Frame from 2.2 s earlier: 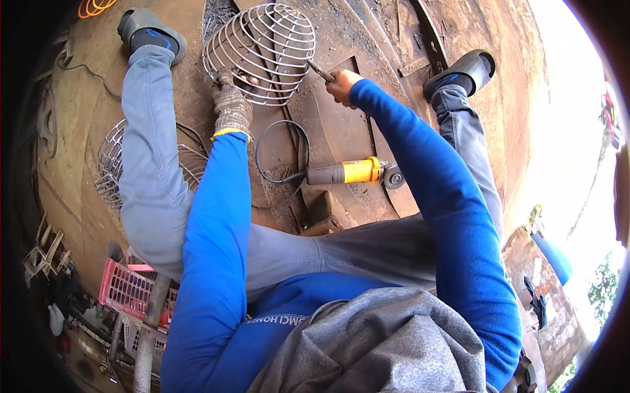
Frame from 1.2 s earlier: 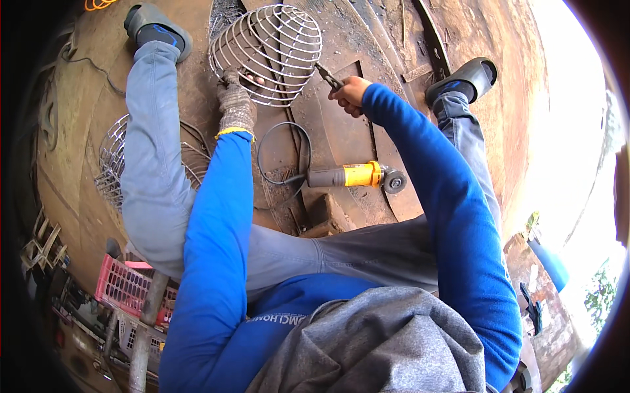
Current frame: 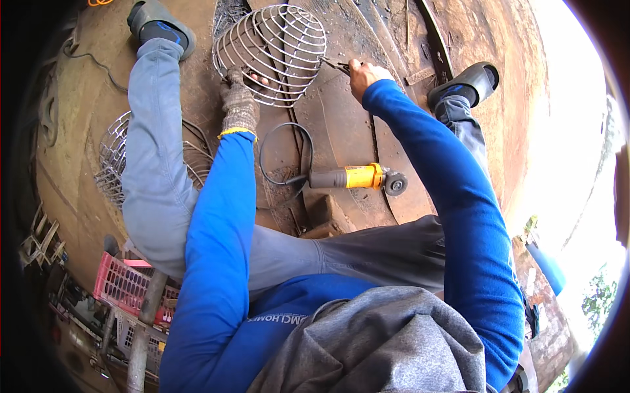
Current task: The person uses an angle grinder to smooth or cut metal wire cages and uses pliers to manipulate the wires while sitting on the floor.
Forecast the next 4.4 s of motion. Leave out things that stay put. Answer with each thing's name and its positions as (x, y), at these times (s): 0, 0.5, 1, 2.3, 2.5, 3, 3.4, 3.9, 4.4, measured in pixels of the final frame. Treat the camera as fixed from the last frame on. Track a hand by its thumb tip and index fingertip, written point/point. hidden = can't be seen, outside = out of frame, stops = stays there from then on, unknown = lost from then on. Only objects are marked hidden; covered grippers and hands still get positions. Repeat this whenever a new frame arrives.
curved metal wire cage: (271, 55) (271, 54) (291, 45) (288, 67) stops
metal pliers: (342, 67) (343, 87) (396, 76) (340, 90) (337, 101) (342, 104) (335, 103) (337, 101) (356, 109)
left hand: (236, 67)/(242, 71) (213, 38)/(227, 46) (280, 23)/(268, 18) (312, 31)/(296, 15) stops
right hand: (358, 75)/(360, 73) (353, 98)/(350, 93) (410, 93)/(405, 83) (352, 96)/(352, 96) (345, 112)/(341, 109) (356, 117)/(357, 114) (344, 116)/(348, 115) (352, 109)/(353, 108) (370, 118)/(371, 115)

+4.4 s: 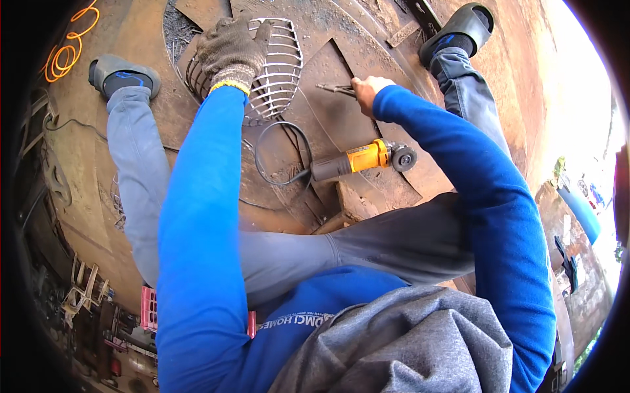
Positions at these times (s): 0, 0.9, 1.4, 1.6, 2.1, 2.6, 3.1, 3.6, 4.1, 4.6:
metal pliers: (343, 89) (320, 90) (318, 102) (315, 102) (315, 102) (315, 95) (324, 98) (317, 93) stops
right hand: (359, 95)/(361, 91) (330, 107)/(334, 110) (323, 122)/(331, 112) (314, 120)/(327, 114) (317, 122)/(329, 112) (320, 115)/(329, 126) (335, 112)/(343, 105) (328, 112)/(334, 110) (326, 109)/(326, 111) (317, 111)/(329, 108)

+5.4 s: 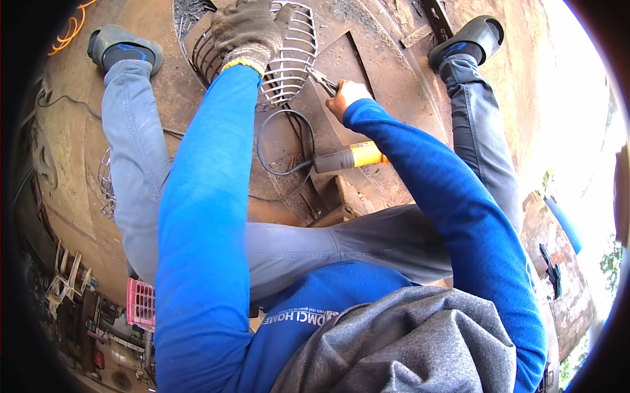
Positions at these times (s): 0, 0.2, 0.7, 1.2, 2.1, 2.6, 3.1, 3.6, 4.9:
curved metal wire cage: (267, 52) (269, 53) (269, 53) (269, 53) (270, 52) (262, 89) (286, 92) stops
metal pliers: (327, 84) (329, 85) (328, 84) (324, 83) (327, 74) (379, 97) (437, 164) (426, 170) (405, 175)
left hand: (287, 8)/(264, 1) (294, 9)/outside (288, 7)/outside (290, 7)/outside (289, 7)/outside (262, 8)/outside (274, 170)/(263, 171) (276, 221)/(274, 216) (285, 186)/(268, 177)
right hand: (332, 101)/(340, 95) (330, 100)/(341, 94) (327, 97)/(338, 101) (318, 96)/(338, 107) (331, 88)/(343, 96) (390, 114)/(403, 113) (431, 178)/(437, 168) (428, 191)/(435, 184) (415, 197)/(422, 182)

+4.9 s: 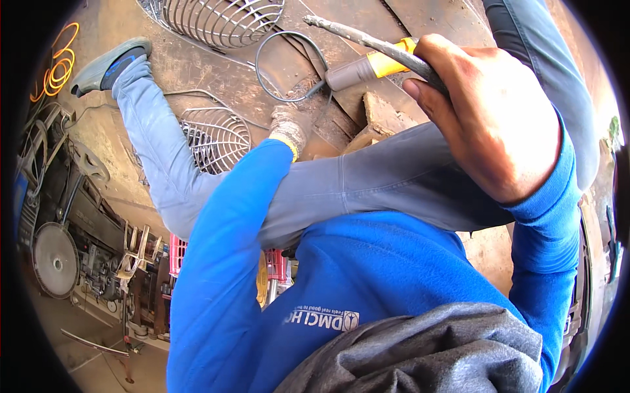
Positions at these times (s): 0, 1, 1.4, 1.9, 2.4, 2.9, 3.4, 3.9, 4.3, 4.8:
curved metal wire cage: (224, 16) (224, 16) (224, 16) (224, 16) (224, 16) (224, 16) outside (208, 8) (95, 12) (88, 215)
metal pliers: (394, 52) (374, 57) (374, 57) (374, 59) (372, 57) (373, 62) (395, 29) (365, 35) (350, 9) outside
left hand: (314, 115)/(296, 110) (329, 95)/(321, 83) (325, 96)/(317, 83) (324, 91)/(319, 84) (323, 96)/(320, 89) (317, 120)/(315, 114) (237, 12)/outside outside unknown
right hand: (421, 86)/(430, 62) (412, 92)/(428, 71) (409, 91)/(429, 72) (409, 91)/(427, 70) (406, 90)/(424, 66) (404, 89)/(429, 77) (430, 59)/(425, 23) (394, 59)/(402, 43) (373, 32)/(389, 14) (383, 18)/(407, 3)

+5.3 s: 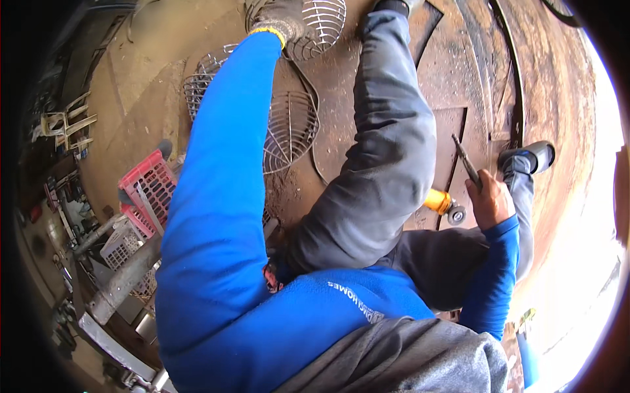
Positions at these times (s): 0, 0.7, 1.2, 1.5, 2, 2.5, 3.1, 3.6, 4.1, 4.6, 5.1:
curved metal wire cage: (307, 22) (316, 48) stops
metal pliers: (469, 166) (448, 175) (473, 143) (473, 140) (460, 144) stops
curved metal wire cage: (285, 131) (285, 131) (292, 147) (280, 112) (51, 314) hidden hidden (450, 50) (420, 65) stops
yellow angle grinder: (438, 201) (438, 201) (438, 201) (438, 201) (438, 201) (438, 201) (425, 191) (433, 200) (515, 143) (518, 116) (491, 123)
left hand: (310, 30)/outside (260, 118)/(252, 111) (278, 129)/(270, 126) (248, 109)/(242, 107) (72, 342)/(59, 311) unknown
right hand: (469, 181)/(480, 183) (441, 180)/(450, 180) (463, 143)/(471, 147) (456, 141)/(460, 144) (437, 162)/(437, 159) (429, 161)/(418, 166) (432, 178)/(415, 184) (424, 187)/(415, 190) (475, 142)/(483, 138) (540, 142)/(509, 101) (508, 130)/(491, 118)

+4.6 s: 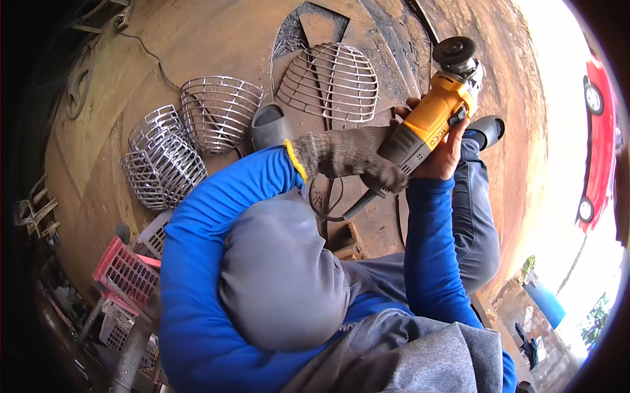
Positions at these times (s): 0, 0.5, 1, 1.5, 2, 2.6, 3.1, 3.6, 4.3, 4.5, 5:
curved metal wire cage: (329, 83) (329, 83) (329, 83) (335, 84) (328, 91) (327, 99) stops
yellow angle grinder: (429, 120) (408, 128) (431, 154) (439, 165) (406, 159) (389, 148) (391, 159) (394, 148) (398, 154) (394, 144) (399, 146)
left hand: (407, 185)/(411, 146) (402, 187)/(384, 142) (337, 99)/(330, 73) (330, 86)/(334, 60) (326, 99)/(310, 68) (320, 111)/(309, 79) (321, 112)/(308, 79) (323, 111)/(311, 78) (323, 110)/(308, 81) (325, 110)/(311, 82) (327, 110)/(315, 76)
right hand: (471, 124)/(426, 93) (436, 118)/(416, 111) (429, 146)/(424, 135) (421, 169)/(426, 152) (386, 150)/(389, 143) (366, 139)/(374, 134) (369, 153)/(376, 142) (376, 147)/(392, 139) (377, 139)/(381, 136) (375, 133)/(381, 129) (380, 135)/(389, 129)

